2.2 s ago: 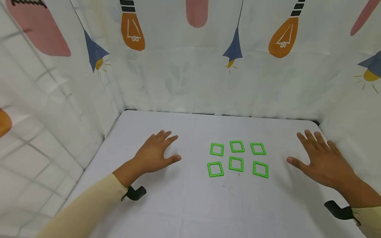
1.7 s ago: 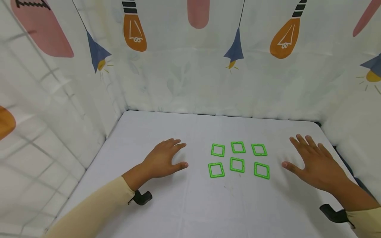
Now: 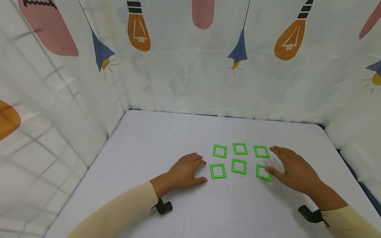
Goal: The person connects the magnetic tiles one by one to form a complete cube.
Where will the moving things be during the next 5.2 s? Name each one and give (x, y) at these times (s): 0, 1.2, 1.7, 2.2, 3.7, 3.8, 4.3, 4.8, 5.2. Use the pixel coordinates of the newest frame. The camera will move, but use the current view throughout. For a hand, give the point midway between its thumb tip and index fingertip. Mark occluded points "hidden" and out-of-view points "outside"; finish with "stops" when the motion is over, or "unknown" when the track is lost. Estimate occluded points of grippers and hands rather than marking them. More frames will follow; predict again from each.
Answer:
green square magnetic tile: (218, 171) (218, 171) (218, 171) (218, 172) (215, 178) stops
right hand: (264, 160) (249, 164) (243, 166) (240, 168) (243, 170) (243, 170) (243, 172) (241, 170) (237, 169)

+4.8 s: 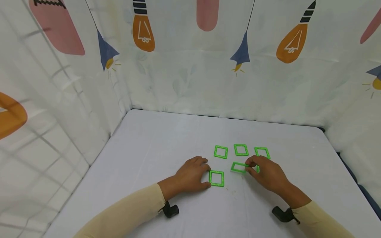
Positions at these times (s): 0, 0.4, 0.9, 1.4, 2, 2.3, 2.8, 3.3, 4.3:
green square magnetic tile: (239, 168) (236, 166) (230, 165) (227, 165) (223, 165) (222, 165) (221, 165) (220, 166) (218, 167)
right hand: (242, 170) (238, 169) (233, 168) (228, 168) (225, 168) (223, 168) (223, 168) (222, 169) (219, 170)

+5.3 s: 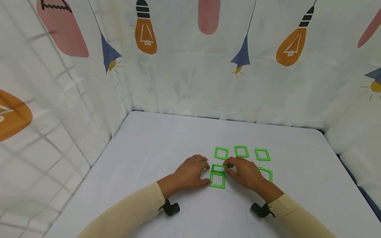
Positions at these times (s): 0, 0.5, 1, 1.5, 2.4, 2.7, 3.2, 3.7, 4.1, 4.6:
right hand: (219, 171) (219, 171) (218, 170) (217, 169) (214, 170) (214, 169) (221, 168) (228, 169) (235, 168) (243, 170)

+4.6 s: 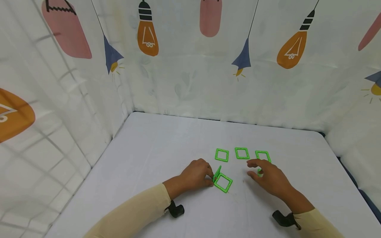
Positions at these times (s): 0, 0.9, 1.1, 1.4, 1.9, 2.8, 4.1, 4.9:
right hand: (243, 171) (258, 174) (259, 175) (261, 176) (264, 179) (266, 180) (268, 178) (263, 172)

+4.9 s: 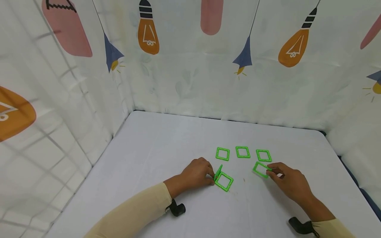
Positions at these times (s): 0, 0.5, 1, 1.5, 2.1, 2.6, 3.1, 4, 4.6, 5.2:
green square magnetic tile: (262, 170) (255, 168) (248, 167) (245, 167) (240, 167) (237, 168) (234, 168) (230, 170) stops
right hand: (264, 171) (257, 170) (250, 169) (246, 169) (241, 169) (237, 170) (234, 171) (230, 173) (228, 175) (228, 176)

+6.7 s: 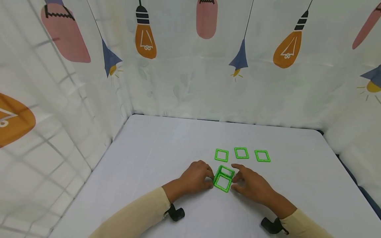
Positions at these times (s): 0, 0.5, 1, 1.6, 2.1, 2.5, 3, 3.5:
green square magnetic tile: (217, 175) (216, 176) (215, 176) (214, 178) (214, 181) (216, 185) stops
green square magnetic tile: (226, 172) (224, 171) (222, 170) (219, 170) (217, 171) (216, 173) stops
right hand: (227, 178) (225, 177) (224, 176) (222, 175) (221, 174) (220, 173) (219, 173) (229, 166)

